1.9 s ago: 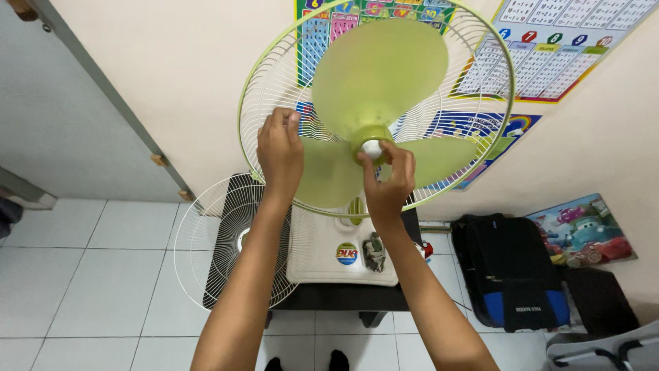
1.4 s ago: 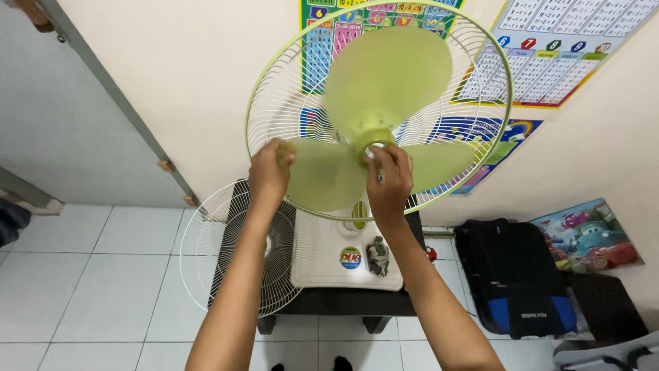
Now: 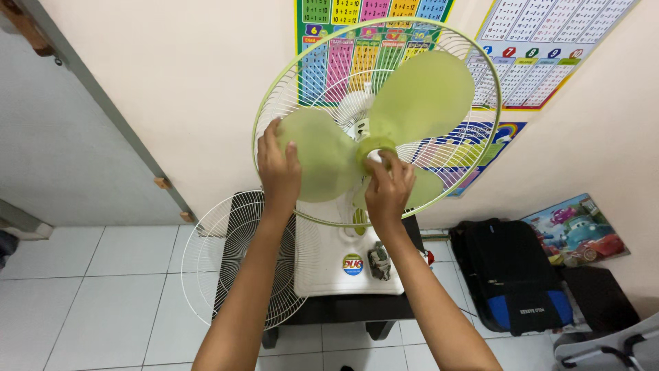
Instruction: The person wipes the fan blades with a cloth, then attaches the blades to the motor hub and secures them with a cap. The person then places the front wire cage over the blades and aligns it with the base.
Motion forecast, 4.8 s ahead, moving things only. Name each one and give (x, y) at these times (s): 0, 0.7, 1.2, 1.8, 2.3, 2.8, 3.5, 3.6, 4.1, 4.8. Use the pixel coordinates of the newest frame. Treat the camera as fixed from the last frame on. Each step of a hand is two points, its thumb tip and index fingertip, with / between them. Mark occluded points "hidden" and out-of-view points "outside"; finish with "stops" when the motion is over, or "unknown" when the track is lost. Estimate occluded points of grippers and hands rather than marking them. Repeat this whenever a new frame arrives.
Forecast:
left hand: (294, 144)/(277, 115) (314, 140)/(292, 109) (320, 140)/(313, 113) (300, 142)/(272, 115) (303, 129)/(276, 102) (296, 152)/(267, 131) (292, 154)/(263, 139) (288, 158)/(261, 146) (306, 138)/(279, 116) (287, 141)/(275, 125)
right hand: (372, 170)/(371, 159) (377, 171)/(378, 159) (376, 174)/(377, 161) (376, 176)/(375, 161) (375, 174)/(374, 159) (370, 169)/(375, 155) stops

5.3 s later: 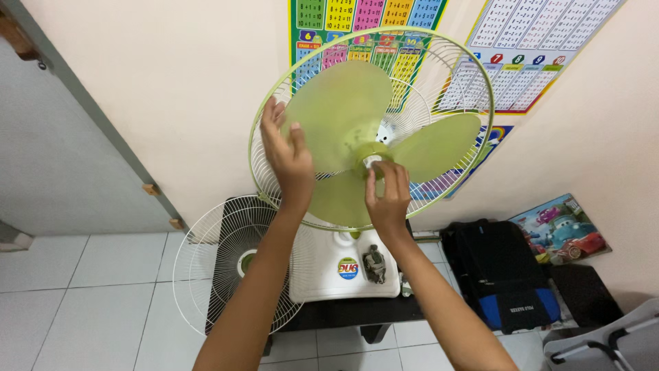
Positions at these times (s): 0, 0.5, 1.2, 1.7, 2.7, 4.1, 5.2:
left hand: (293, 128)/(274, 103) (322, 137)/(321, 132) (286, 171)/(279, 165) (310, 117)/(305, 104) (282, 150)/(282, 115) (303, 151)/(300, 138) (275, 182)/(275, 174)
right hand: (373, 174)/(377, 165) (367, 172)/(372, 160) (366, 168)/(377, 160) (367, 171)/(368, 158) (365, 168)/(375, 163) (365, 166)/(377, 161) (329, 204)/(330, 196)

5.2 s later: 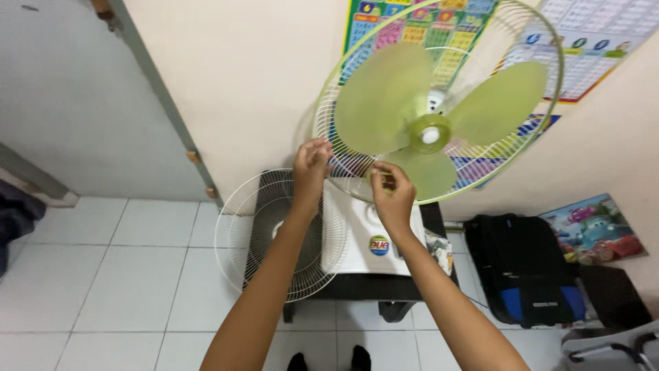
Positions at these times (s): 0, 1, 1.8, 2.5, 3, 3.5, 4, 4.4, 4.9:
white wire front cage with green center: (285, 232) (285, 232) (281, 236) (262, 248) (203, 239) (187, 239) (247, 198) (286, 224) (295, 282)
left hand: (322, 148)/(321, 141) (310, 254)/(311, 249) (330, 271)/(326, 254) (309, 260)/(312, 253) (230, 233)/(229, 221) outside/(3, 220) outside (112, 221)/(137, 210) (138, 232)/(151, 202)
right hand: (375, 173)/(376, 165) (344, 256)/(356, 245) (340, 250)/(344, 246) (314, 237)/(320, 233) (274, 196)/(277, 197) (294, 211)/(299, 219) (366, 177)/(357, 175) (457, 195)/(431, 187) (333, 183)/(393, 219)

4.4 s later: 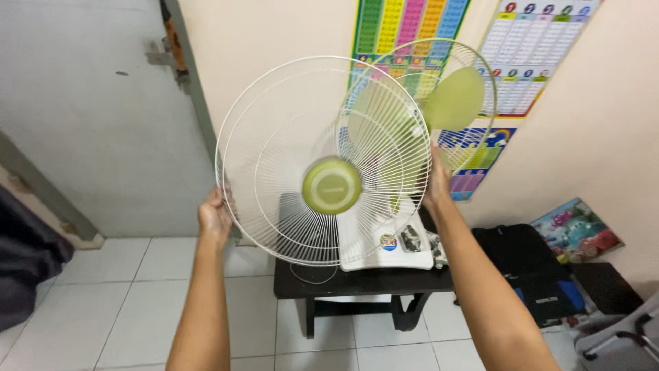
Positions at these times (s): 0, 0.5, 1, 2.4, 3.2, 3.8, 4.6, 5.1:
white wire front cage with green center: (331, 182) (345, 202) (379, 204) (440, 139) (415, 160) stops
left hand: (215, 189)/(228, 184) (241, 185)/(243, 174) (338, 120)/(338, 137) (339, 182)/(338, 189) (364, 202)/(378, 202) (365, 199)/(380, 199) (364, 202)/(377, 201) (376, 199)/(378, 194)
right hand: (436, 145)/(421, 147) (377, 103)/(402, 123) (359, 121)/(376, 123) (469, 35)/(491, 51) (446, 58)/(460, 71) (447, 55)/(458, 70) (442, 53)/(450, 68) (446, 50)/(452, 65)

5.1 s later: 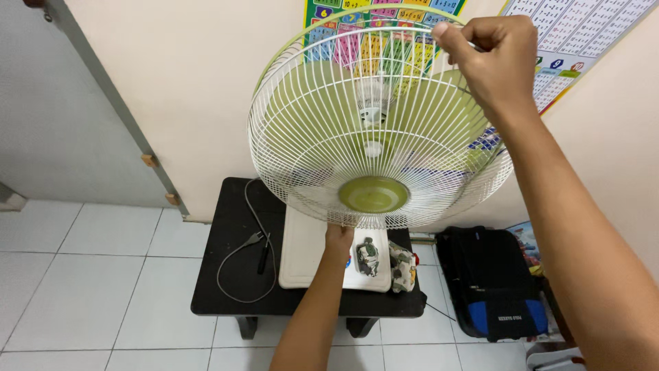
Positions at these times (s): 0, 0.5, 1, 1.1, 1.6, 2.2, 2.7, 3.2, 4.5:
white wire front cage with green center: (374, 188) (379, 187) (376, 205) (377, 211) (393, 195) (409, 193) (393, 203) (421, 204) (391, 172)
left hand: (335, 208)/(339, 202) (330, 210)/(335, 201) (247, 200)/(251, 189) (232, 184)/(242, 170) (267, 180)/(268, 171) (267, 166)/(264, 164) (282, 196)/(278, 185) (306, 206)/(302, 206) (233, 157)/(246, 152)
right hand: (442, 30)/(449, 58) (453, 31)/(463, 64) (430, 63)/(445, 94) (432, 60)/(448, 91) (469, 31)/(478, 66) (506, 16)/(513, 48) (472, 46)/(478, 75) (511, 42)/(520, 73) (545, 84)/(522, 86)

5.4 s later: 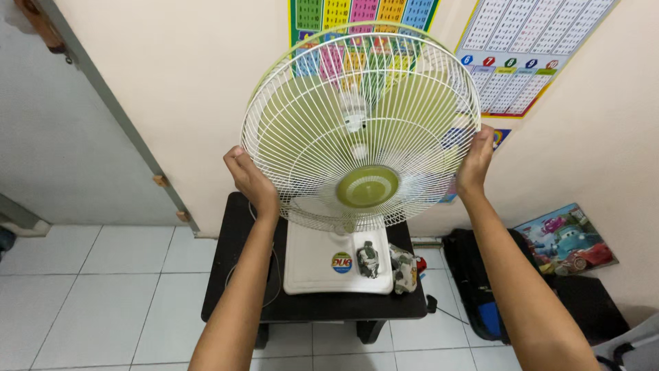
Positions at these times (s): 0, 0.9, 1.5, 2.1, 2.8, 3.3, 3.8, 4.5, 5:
white wire front cage with green center: (367, 180) (365, 187) (381, 210) (425, 202) (409, 204) (424, 205) (420, 205) (376, 193) (367, 199)
left hand: (237, 152)/(247, 149) (236, 161)/(245, 154) (280, 215)/(284, 210) (333, 218)/(334, 212) (334, 235)/(330, 226) (326, 224)/(321, 211) (325, 221)/(321, 207) (292, 214)/(309, 214) (292, 226)/(317, 221)
right hand: (487, 131)/(469, 127) (486, 136)/(464, 132) (487, 89)/(490, 118) (533, 80)/(541, 111) (493, 89)/(500, 111) (500, 106)/(517, 125) (490, 110)/(510, 128) (486, 67)/(488, 101) (445, 64)/(461, 102)

